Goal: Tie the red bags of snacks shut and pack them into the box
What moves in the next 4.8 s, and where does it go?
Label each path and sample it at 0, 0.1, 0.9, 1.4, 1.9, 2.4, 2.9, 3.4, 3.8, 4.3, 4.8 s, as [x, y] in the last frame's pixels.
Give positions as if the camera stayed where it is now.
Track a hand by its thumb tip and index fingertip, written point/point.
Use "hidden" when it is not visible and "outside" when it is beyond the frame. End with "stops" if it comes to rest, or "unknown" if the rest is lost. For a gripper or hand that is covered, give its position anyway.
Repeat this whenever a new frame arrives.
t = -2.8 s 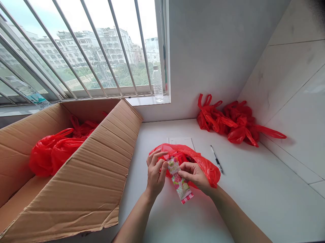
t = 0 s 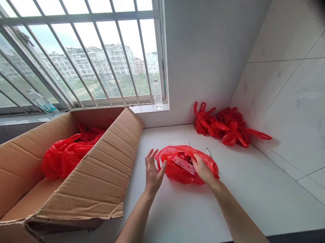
red plastic snack bag: hidden [186, 167] [185, 166] [181, 168] [173, 166] [172, 169] [172, 168] [173, 169] [172, 170] [174, 171] [177, 171]
left hand: [165, 162]/[158, 152] [164, 166]/[155, 154] [159, 162]/[160, 163] [147, 138]/[146, 133] [160, 136]/[164, 130] [176, 152]/[176, 141] [174, 149]/[171, 138] [177, 156]/[178, 151] [175, 151]/[179, 146] [155, 140]/[160, 137] [157, 141]/[157, 137]

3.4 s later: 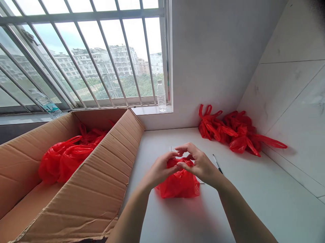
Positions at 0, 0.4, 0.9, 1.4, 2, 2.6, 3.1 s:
red plastic snack bag: [178, 181] [177, 182] [176, 182] [181, 182] [187, 180] stops
left hand: [182, 166]/[183, 159] [181, 161]/[185, 154] [158, 147]/[163, 143] [160, 147]/[160, 141] [178, 172]/[182, 171] [186, 174]/[185, 161] [186, 173]/[184, 162]
right hand: [181, 163]/[175, 151] [185, 160]/[185, 159] [208, 184]/[211, 183] [208, 185]/[208, 188] [199, 173]/[195, 174] [186, 183]/[184, 165] [186, 182]/[185, 165]

